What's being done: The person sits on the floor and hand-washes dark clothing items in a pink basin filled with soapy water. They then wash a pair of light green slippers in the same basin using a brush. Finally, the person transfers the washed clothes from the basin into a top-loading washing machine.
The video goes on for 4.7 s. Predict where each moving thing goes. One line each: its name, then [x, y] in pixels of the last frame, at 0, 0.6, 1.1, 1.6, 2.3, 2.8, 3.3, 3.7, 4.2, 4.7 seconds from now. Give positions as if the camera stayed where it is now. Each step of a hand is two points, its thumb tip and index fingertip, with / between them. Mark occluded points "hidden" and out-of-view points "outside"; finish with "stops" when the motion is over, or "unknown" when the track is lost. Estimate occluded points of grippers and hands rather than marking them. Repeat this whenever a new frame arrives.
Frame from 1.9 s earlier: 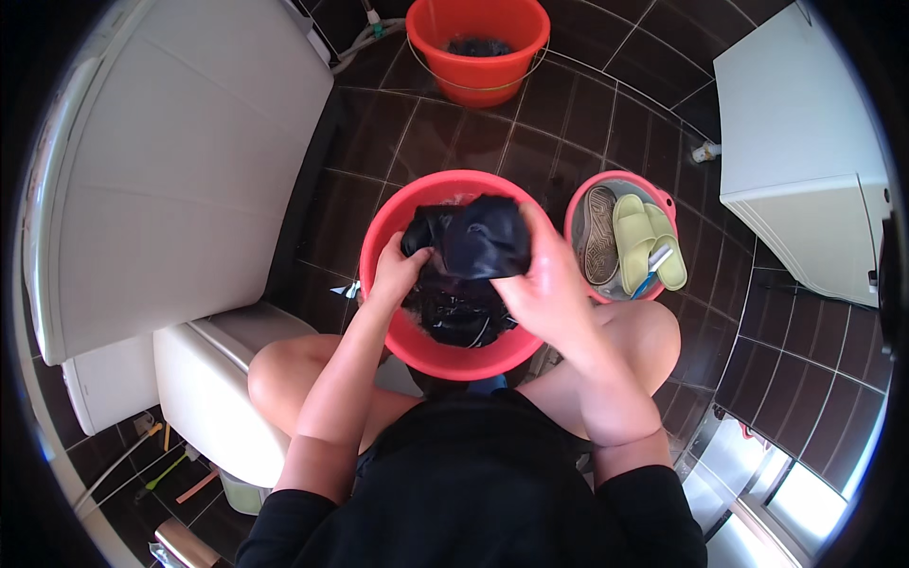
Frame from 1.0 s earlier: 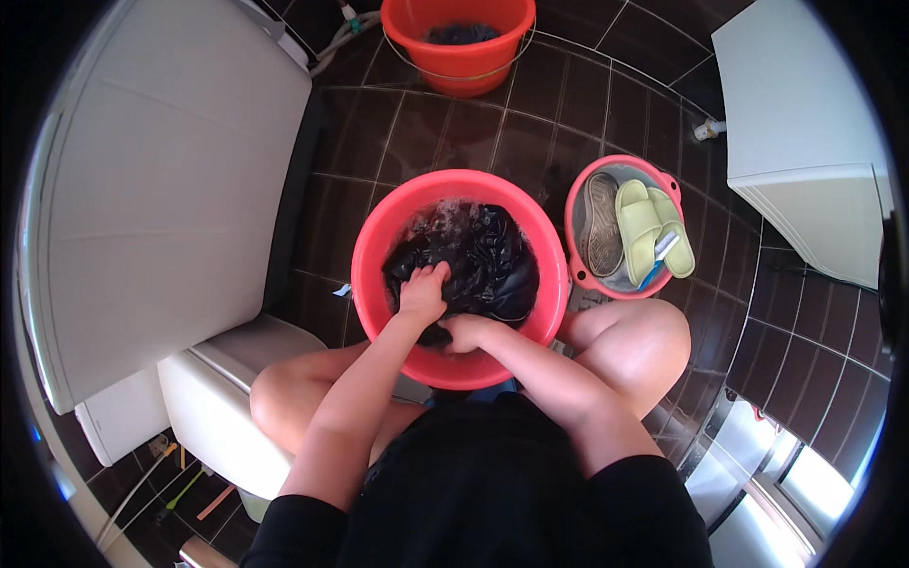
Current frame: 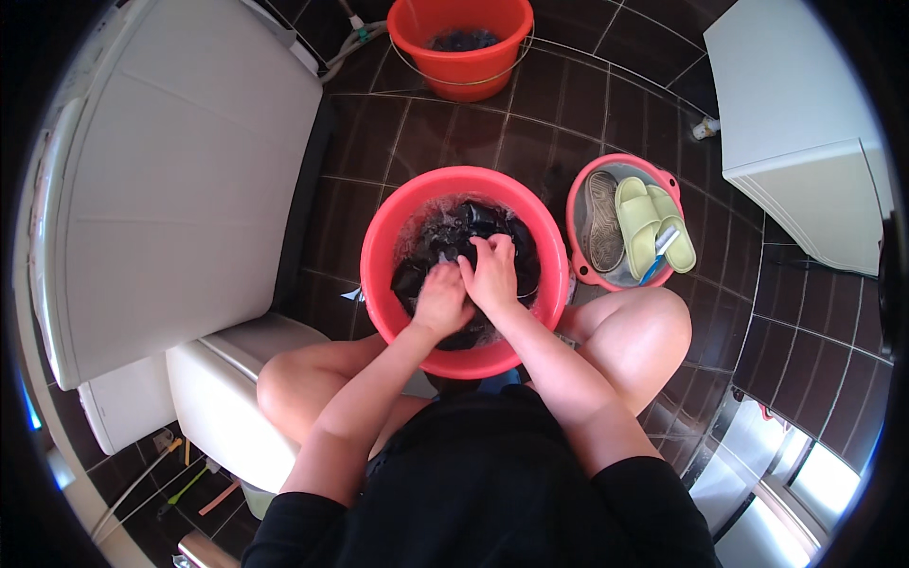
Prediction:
dark navy garment with white piping: [463, 263] [467, 278] [475, 300] [464, 261] [461, 265] [461, 270] [461, 271] [460, 268] [445, 287] [330, 338]
left hand: [469, 299]/[468, 278] [451, 310]/[451, 304] [441, 303]/[447, 287] [441, 297]/[426, 242] [445, 292]/[433, 241] [438, 272]/[424, 253] [443, 278]/[435, 252] [434, 287]/[417, 235] [442, 280]/[441, 258] [257, 318]/[236, 287]
right hand: [463, 263]/[479, 233] [490, 293]/[491, 262] [526, 366]/[489, 352] [493, 286]/[494, 222] [479, 276]/[468, 228] [472, 277]/[465, 235] [475, 278]/[463, 242] [504, 258]/[486, 243] [429, 294]/[412, 266] [439, 322]/[437, 237]

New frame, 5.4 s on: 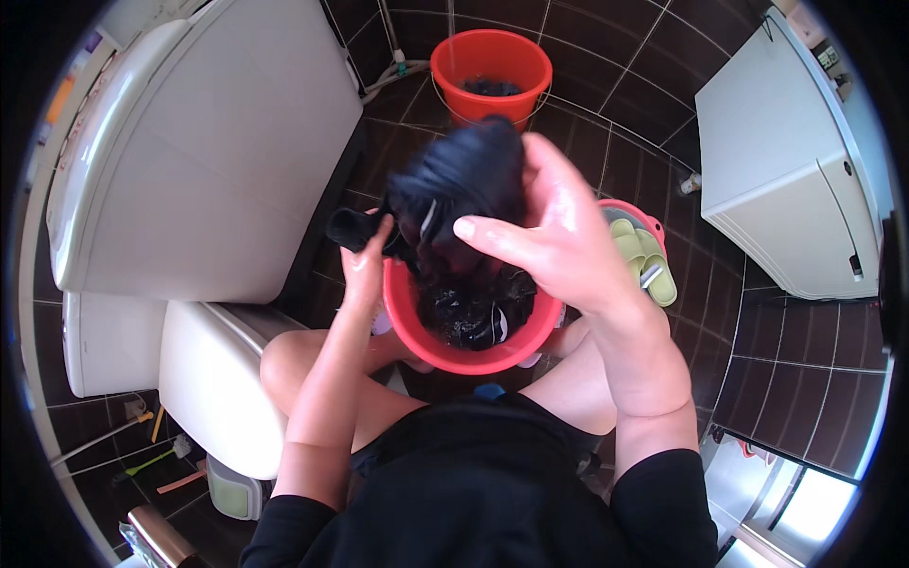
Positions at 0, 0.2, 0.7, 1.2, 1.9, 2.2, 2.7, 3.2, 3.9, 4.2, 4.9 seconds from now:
dark navy garment with white piping: [454, 199] [475, 146] [473, 272] [476, 290] [416, 274] [438, 275] [455, 252] [453, 252] [440, 257] [446, 265] [437, 268]
left hand: [386, 219]/[383, 213] [398, 235]/[394, 222] [456, 303]/[459, 265] [465, 299]/[461, 275] [448, 312]/[425, 259] [444, 275]/[431, 236] [444, 254]/[439, 194] [412, 190]/[445, 185] [411, 188]/[440, 193] [381, 200]/[419, 197] [449, 182]/[443, 189]
right hand: [461, 226]/[478, 151] [475, 216]/[502, 59] [482, 296]/[501, 248] [493, 280]/[499, 267] [419, 295]/[440, 230] [552, 248]/[506, 196] [521, 244]/[506, 256] [530, 265]/[469, 254] [466, 284]/[447, 274] [498, 265]/[458, 270] [455, 283]/[438, 280]

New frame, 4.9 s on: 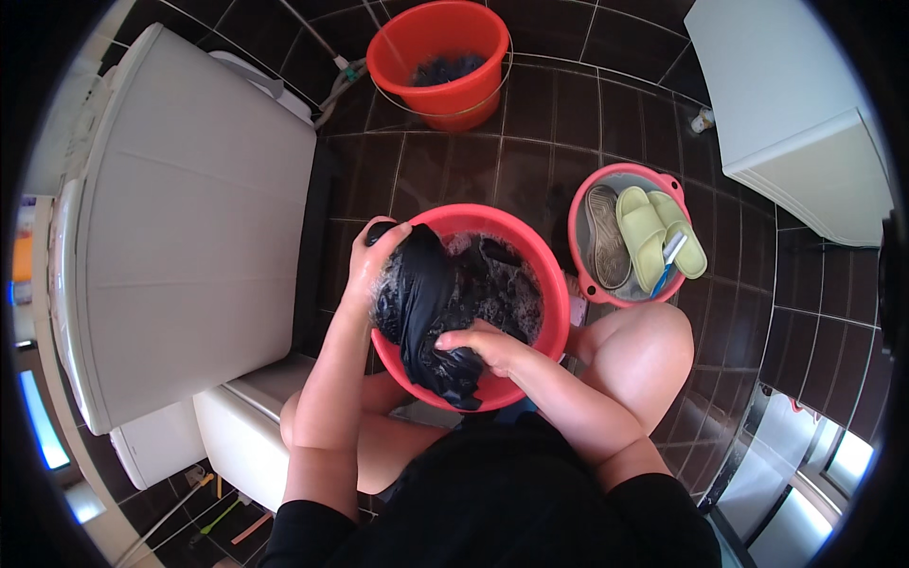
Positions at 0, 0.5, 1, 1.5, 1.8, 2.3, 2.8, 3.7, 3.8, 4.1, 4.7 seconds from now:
dark navy garment with white piping: [426, 310] [444, 312] [452, 305] [455, 175] [443, 66] stops
dark trousers with white stripe: hidden hidden hidden [409, 256] [409, 256] [452, 272] [470, 287] [443, 286] [445, 288] [477, 305] [506, 271]
left hand: [406, 224]/[405, 229] [444, 248]/[422, 239] [435, 233]/[424, 229] [368, 141]/[396, 125] [388, 155]/[398, 140] [445, 268]/[445, 255] [454, 314]/[434, 276] [467, 313]/[450, 279] [469, 311]/[450, 277] [410, 264]/[414, 251] [458, 269]/[451, 253]
right hand: [438, 341]/[425, 332] [436, 338]/[432, 330] [448, 331]/[456, 296] [461, 186]/[464, 170] [477, 103]/[465, 101] [494, 259]/[496, 242] [516, 313]/[517, 274] [446, 295]/[430, 277] [448, 297]/[431, 278] [532, 295]/[498, 262] [552, 268]/[517, 229]

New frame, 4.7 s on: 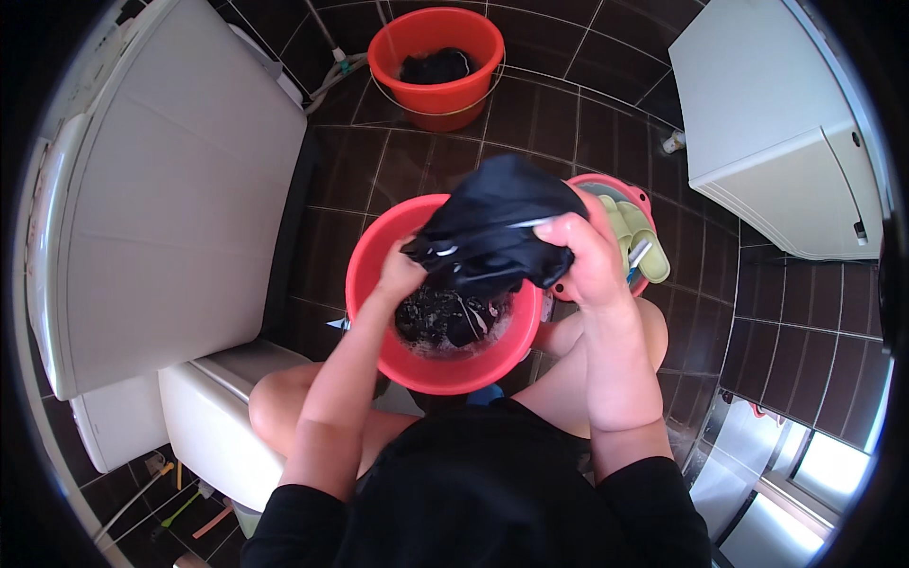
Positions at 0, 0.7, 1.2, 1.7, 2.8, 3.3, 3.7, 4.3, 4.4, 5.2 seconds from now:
dark trousers with white stripe: [490, 234] [440, 224] [446, 275] [443, 292] [393, 265] [339, 311] [409, 307] [413, 309] [413, 306] [415, 314]
left hand: [426, 258]/[420, 243] [420, 229]/[406, 197] [433, 300]/[437, 265] [434, 301]/[436, 264] [376, 244]/[358, 229] [233, 329]/[238, 296] [370, 297]/[396, 286] [400, 266]/[418, 257] [402, 263]/[419, 255] [412, 269]/[399, 242]
right hand: [533, 229]/[502, 198] [433, 326]/[497, 149] [464, 298]/[458, 269] [454, 308]/[456, 283] [473, 287]/[464, 274] [446, 259]/[411, 259] [447, 290]/[411, 296] [444, 358]/[435, 327] [433, 362]/[430, 318] [422, 356]/[443, 330]

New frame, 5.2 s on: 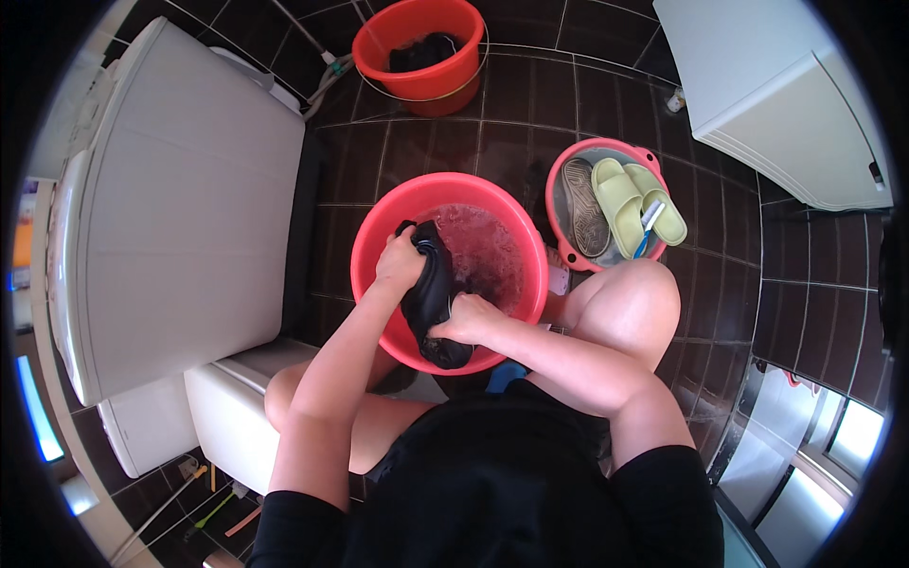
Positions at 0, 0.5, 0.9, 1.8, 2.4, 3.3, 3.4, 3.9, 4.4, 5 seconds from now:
dark trousers with white stripe: [432, 295] [441, 286] [448, 141] [415, 78] stops
small black garment with white label: [452, 304] [452, 304] [452, 304] [452, 304] [461, 298] [431, 263] [432, 265] [428, 262] [418, 245] [460, 265]
left hand: [424, 249]/[410, 225] [427, 232]/[412, 200] [335, 121]/[358, 100] [421, 231]/[425, 223] [451, 300]/[439, 286] [422, 252]/[423, 254] [437, 253]/[436, 259] [386, 254]/[396, 251] [355, 256]/[367, 264] [427, 259]/[407, 237]
right hand: [434, 335]/[457, 309] [464, 298]/[453, 276] [458, 114]/[427, 113] [453, 202]/[451, 199] [468, 308]/[474, 287] [427, 314]/[416, 304] [422, 328]/[409, 319] [450, 295]/[469, 279] [480, 272]/[471, 260] [465, 309]/[462, 293]

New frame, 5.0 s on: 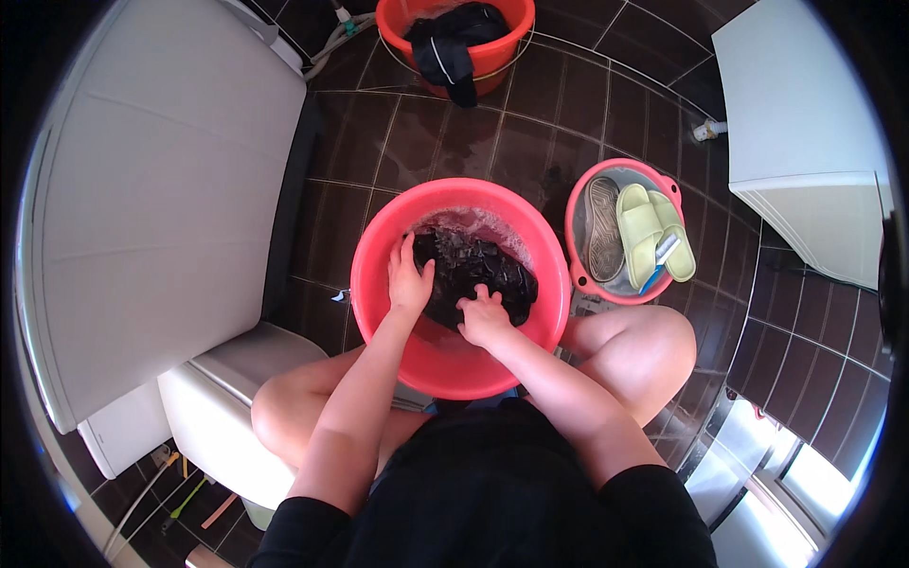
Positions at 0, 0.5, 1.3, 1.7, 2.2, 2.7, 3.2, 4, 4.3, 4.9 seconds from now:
small black garment with white label: [472, 280] [460, 288] [460, 294] [464, 290] [467, 289] [466, 297] [458, 301] [458, 287] [452, 273] [401, 419]
left hand: [433, 265]/[413, 237] [457, 316]/[463, 293] [450, 276]/[448, 285] [460, 293]/[452, 293] [472, 309]/[462, 310] [459, 296]/[471, 313] [404, 299]/[416, 276] [442, 291]/[431, 261] [420, 278]/[420, 255] [282, 357]/[276, 299]
right hand: [468, 323]/[465, 304] [480, 310]/[487, 309] [458, 305]/[476, 309] [465, 288]/[473, 284] [466, 286]/[481, 281] [472, 289]/[476, 284] [504, 297]/[483, 282] [484, 290]/[475, 255] [488, 273]/[482, 237] [574, 387]/[548, 288]

